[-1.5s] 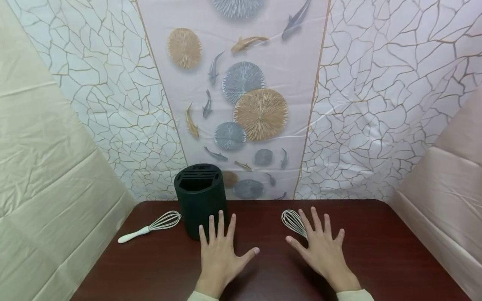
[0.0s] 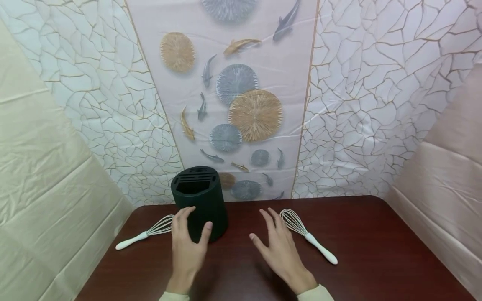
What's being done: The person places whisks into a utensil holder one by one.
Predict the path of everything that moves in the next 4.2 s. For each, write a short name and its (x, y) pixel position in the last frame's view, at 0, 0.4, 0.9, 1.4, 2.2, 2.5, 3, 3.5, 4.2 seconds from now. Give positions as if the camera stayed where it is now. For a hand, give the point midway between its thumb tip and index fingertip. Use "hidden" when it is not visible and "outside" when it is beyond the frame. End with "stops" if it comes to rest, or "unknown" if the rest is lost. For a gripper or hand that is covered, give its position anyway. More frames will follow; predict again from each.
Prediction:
dark green utensil holder: (200, 203) (200, 203) (200, 203) (200, 203) (199, 205) (203, 206) (209, 207) (220, 209) (237, 211)
left hand: (208, 213) (188, 202) (179, 185) (181, 180) (182, 181) (187, 183) (196, 184) (207, 187) (226, 188)
right hand: (260, 220) (244, 224) (228, 212) (226, 200) (213, 184) (215, 185) (219, 184) (230, 185) (250, 187)

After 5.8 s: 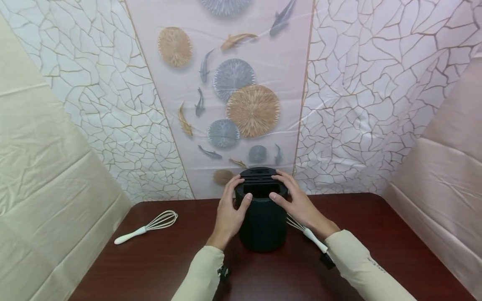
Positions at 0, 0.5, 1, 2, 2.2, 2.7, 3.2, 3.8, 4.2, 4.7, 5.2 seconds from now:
white whisk: (145, 228) (145, 228) (145, 228) (145, 228) (145, 228) (145, 228) (147, 228) (148, 228) (149, 227) (157, 224) (166, 218)
left hand: (253, 185) (254, 184) (247, 183) (182, 209) (176, 212) (167, 216) (160, 221) (158, 225) (159, 224) (167, 221) (176, 215)

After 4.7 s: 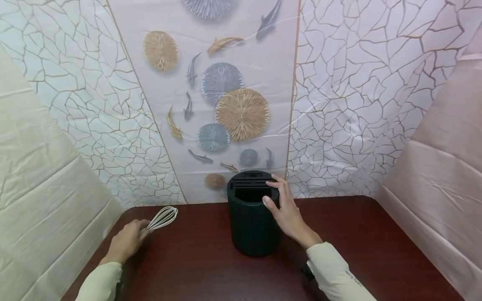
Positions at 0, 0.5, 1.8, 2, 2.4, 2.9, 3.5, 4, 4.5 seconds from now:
white whisk: (147, 229) (156, 223) (171, 217) (175, 215) (179, 212) (184, 202) (193, 193) (198, 182) (201, 174)
left hand: (158, 226) (166, 220) (180, 211) (182, 209) (186, 206) (190, 196) (199, 187) (205, 177) (207, 169)

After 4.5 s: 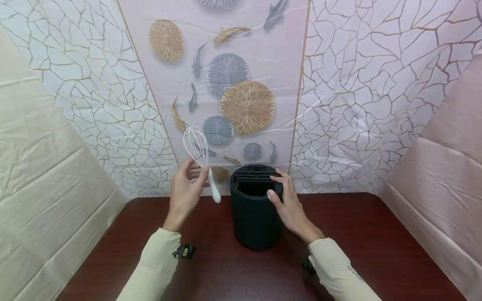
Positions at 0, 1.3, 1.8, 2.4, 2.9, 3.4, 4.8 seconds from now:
white whisk: (206, 167) (222, 151) (228, 154) (233, 161) (238, 169) (243, 183) (250, 193)
left hand: (211, 162) (220, 141) (227, 144) (235, 149) (237, 151) (247, 162) (256, 177)

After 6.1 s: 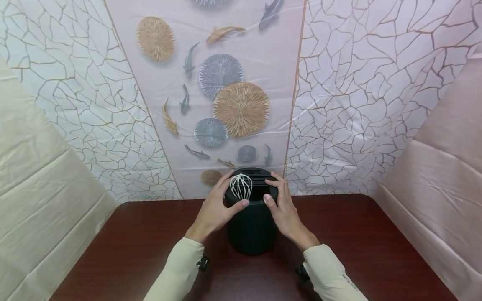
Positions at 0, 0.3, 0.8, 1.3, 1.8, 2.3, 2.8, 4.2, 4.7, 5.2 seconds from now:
white whisk: hidden hidden (297, 232) (297, 232) (297, 232) (297, 232) (297, 232) (298, 231) (300, 225) (301, 217)
right hand: (269, 186) (269, 186) (280, 182) (302, 194) (310, 212) (308, 220) (305, 222) (298, 228) (300, 223) (303, 214)

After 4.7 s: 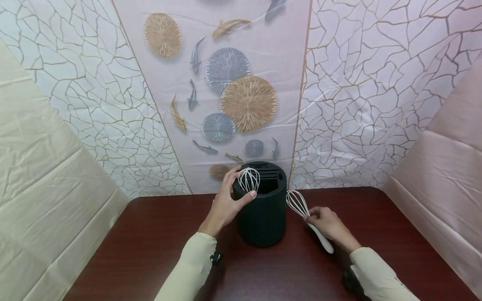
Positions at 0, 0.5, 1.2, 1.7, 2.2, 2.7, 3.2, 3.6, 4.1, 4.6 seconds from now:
white whisk: (308, 218) (310, 211) (312, 201) (307, 190) (310, 178) (308, 168) (308, 159) (306, 155) (300, 148) (285, 151)
right hand: (309, 217) (311, 207) (313, 197) (310, 186) (312, 172) (311, 162) (310, 155) (308, 151) (304, 144) (289, 146)

